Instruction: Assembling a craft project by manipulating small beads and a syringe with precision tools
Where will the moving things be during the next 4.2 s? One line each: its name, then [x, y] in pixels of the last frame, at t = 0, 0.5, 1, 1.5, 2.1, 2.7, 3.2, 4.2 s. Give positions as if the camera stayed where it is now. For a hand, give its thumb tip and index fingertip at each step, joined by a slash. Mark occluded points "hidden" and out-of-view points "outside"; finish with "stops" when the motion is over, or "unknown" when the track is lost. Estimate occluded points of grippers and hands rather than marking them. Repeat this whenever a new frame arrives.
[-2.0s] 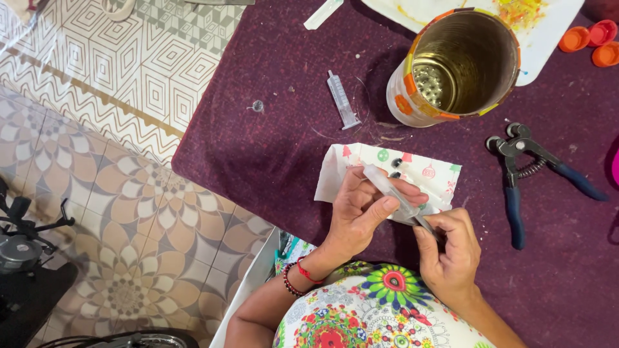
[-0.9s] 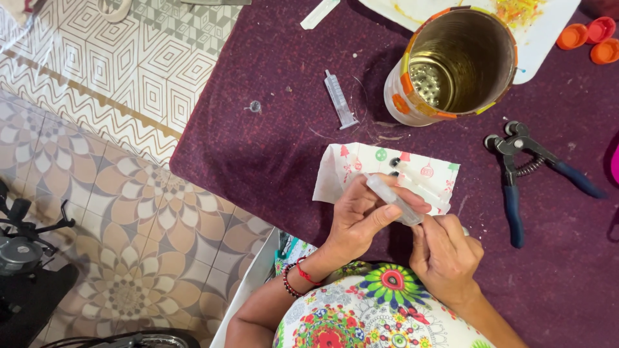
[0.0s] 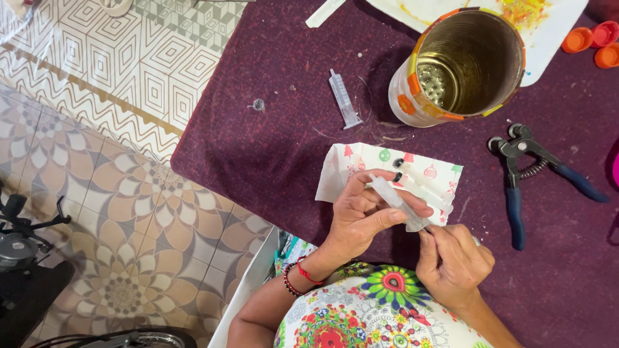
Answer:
clear plastic syringe barrel: [399, 203] [374, 185] [388, 192] [388, 188] [390, 191] [395, 197] stops
left hand: [401, 213]/[393, 182] [379, 195]/[370, 169] [391, 204]/[383, 180] [392, 198]/[380, 182] [396, 200]/[380, 186] [399, 205]/[382, 192] [400, 208]/[387, 192] [395, 211]/[399, 184]
right hand: [427, 231]/[427, 228] [431, 229]/[430, 232] [424, 225]/[427, 226] [423, 224]/[425, 222] [415, 224]/[423, 214] [420, 222]/[422, 221] [423, 224]/[420, 224] [426, 230]/[419, 233]

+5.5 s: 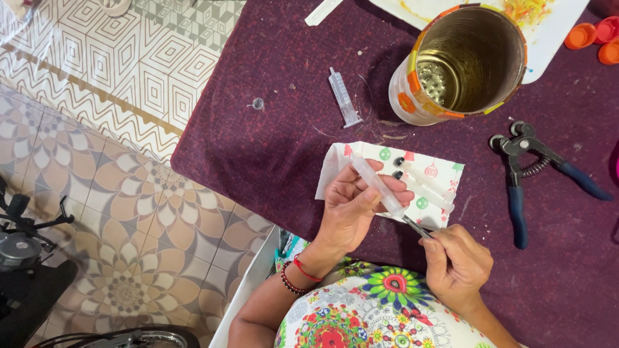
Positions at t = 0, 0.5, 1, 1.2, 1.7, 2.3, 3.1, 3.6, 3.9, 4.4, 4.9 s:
clear plastic syringe barrel: [377, 186] [360, 171] [320, 182] [345, 194] [325, 177] [358, 201] [350, 198] [312, 183] [354, 154] [378, 179] [394, 185]
metal tweezers: [420, 230] [429, 232] [424, 202] [399, 194] [385, 188] [388, 195] [393, 196] [443, 222] [425, 214] [419, 204] [423, 209]
small white tissue wad: hidden [403, 213] [393, 175] [369, 169] [356, 163] [367, 171] [361, 171] hidden hidden hidden [352, 167]
left hand: [375, 193]/[380, 168] [360, 176]/[360, 157] [330, 175]/[315, 181] [363, 189]/[334, 194] [334, 172]/[328, 170] [353, 182]/[359, 175] [342, 181]/[343, 190] [362, 188]/[334, 168] [356, 155]/[356, 137] [402, 186]/[435, 169] [412, 197]/[423, 175]
right hand: [432, 238]/[423, 242] [440, 238]/[431, 242] [433, 212]/[432, 217] [409, 203]/[411, 210] [394, 201]/[401, 196] [387, 201]/[397, 194] [400, 206]/[408, 203] [457, 235]/[458, 229] [434, 225]/[436, 220] [425, 212]/[425, 211] [423, 215]/[423, 207]

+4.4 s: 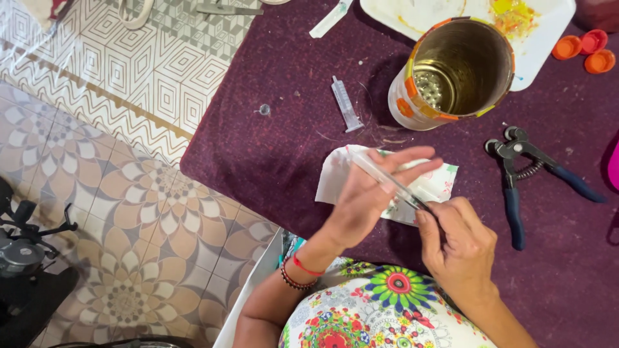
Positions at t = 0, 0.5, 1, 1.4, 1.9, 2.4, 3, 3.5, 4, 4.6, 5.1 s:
clear plastic syringe barrel: [379, 177] [393, 183] [389, 182] [391, 184] [392, 189] [392, 193] [393, 196] [389, 196] [387, 196] [381, 192] [391, 196]
metal tweezers: [418, 203] [422, 207] [421, 205] [420, 206] [422, 213] [422, 217] [423, 221] [421, 222] [421, 224] [419, 220] [424, 221]
left hand: [401, 182]/[433, 167] [411, 193]/[421, 173] [407, 189]/[420, 180] [409, 193]/[427, 181] [406, 198]/[405, 197] [402, 204]/[414, 174] [400, 204]/[414, 178] [396, 203]/[408, 178] [392, 202]/[405, 175] [388, 198]/[403, 165] [397, 200]/[398, 197]
right hand: [424, 210]/[424, 209] [422, 212]/[422, 206] [428, 212]/[428, 211] [424, 211]/[424, 212] [427, 217]/[424, 226] [429, 222]/[426, 227] [430, 228]/[427, 231] [429, 229]/[426, 233] [430, 231]/[427, 236] [427, 229]/[426, 226] [427, 226]/[427, 222]

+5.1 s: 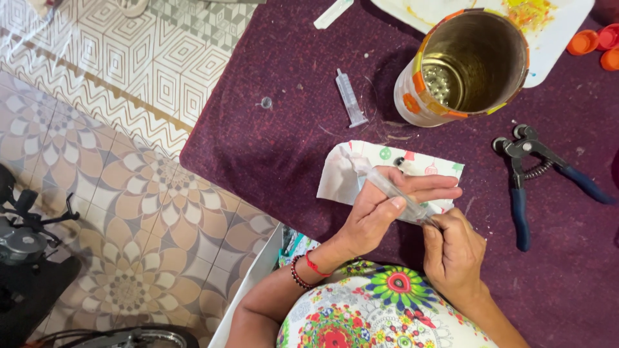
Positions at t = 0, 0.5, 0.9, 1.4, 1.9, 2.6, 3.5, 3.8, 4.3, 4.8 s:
right hand: [431, 226]/[431, 221] [425, 216]/[421, 206] [430, 218]/[428, 229] [428, 222]/[428, 235] [426, 224]/[425, 234] [428, 225]/[420, 236] [428, 228]/[425, 242] stops

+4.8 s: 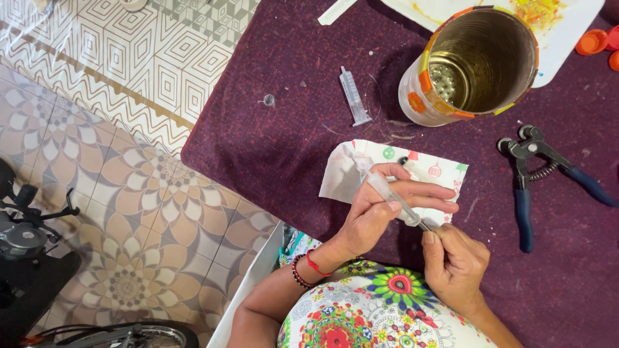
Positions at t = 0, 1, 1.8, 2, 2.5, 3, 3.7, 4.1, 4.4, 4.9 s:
clear plastic syringe barrel: [393, 198] [375, 183] [399, 193] [402, 195] [409, 198] [408, 201] [402, 203] [400, 202] [397, 200] [393, 198]
left hand: [399, 202]/[401, 192] [378, 187]/[380, 169] [412, 197]/[444, 181] [415, 198]/[433, 197] [420, 201]/[411, 201] [415, 206]/[414, 203] [414, 208]/[454, 213] [410, 207]/[440, 202] [406, 202]/[446, 205] [393, 190]/[398, 189]
right hand: [432, 232]/[428, 245] [435, 236]/[428, 239] [432, 227]/[434, 224] [431, 226]/[432, 222] [432, 225]/[433, 231] [434, 227]/[437, 249] [431, 232]/[431, 251] [435, 235]/[434, 255] stops

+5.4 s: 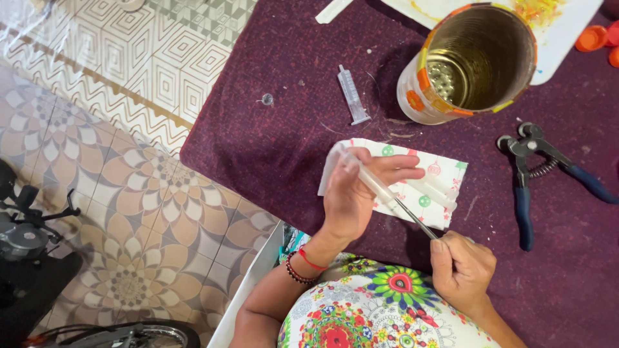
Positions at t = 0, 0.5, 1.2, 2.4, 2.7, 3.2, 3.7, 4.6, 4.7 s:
clear plastic syringe barrel: [368, 178] [388, 185] [403, 191] [388, 177] [334, 154] [347, 170] [358, 184] [350, 192] [345, 191]
metal tweezers: [419, 222] [429, 223] [430, 221] [429, 221] [435, 222] [433, 187] [414, 196] [420, 187] [416, 187]
small white tissue wad: hidden hidden hidden hidden [405, 194] [408, 156] [388, 169] [387, 153] [386, 153]
left hand: [356, 164]/[370, 164] [381, 176]/[398, 168] [414, 197]/[444, 197] [381, 175]/[392, 162] [315, 149]/[327, 142] [393, 189]/[357, 193] [355, 188]/[355, 179] [343, 178]/[360, 178] [338, 179]/[352, 179]
right hand: [440, 241]/[443, 262] [433, 233]/[434, 229] [429, 228]/[428, 225] [447, 236]/[443, 254] [455, 241]/[452, 261] [450, 213]/[447, 229] [429, 216]/[435, 242] [427, 199]/[438, 211] [421, 200]/[431, 209]

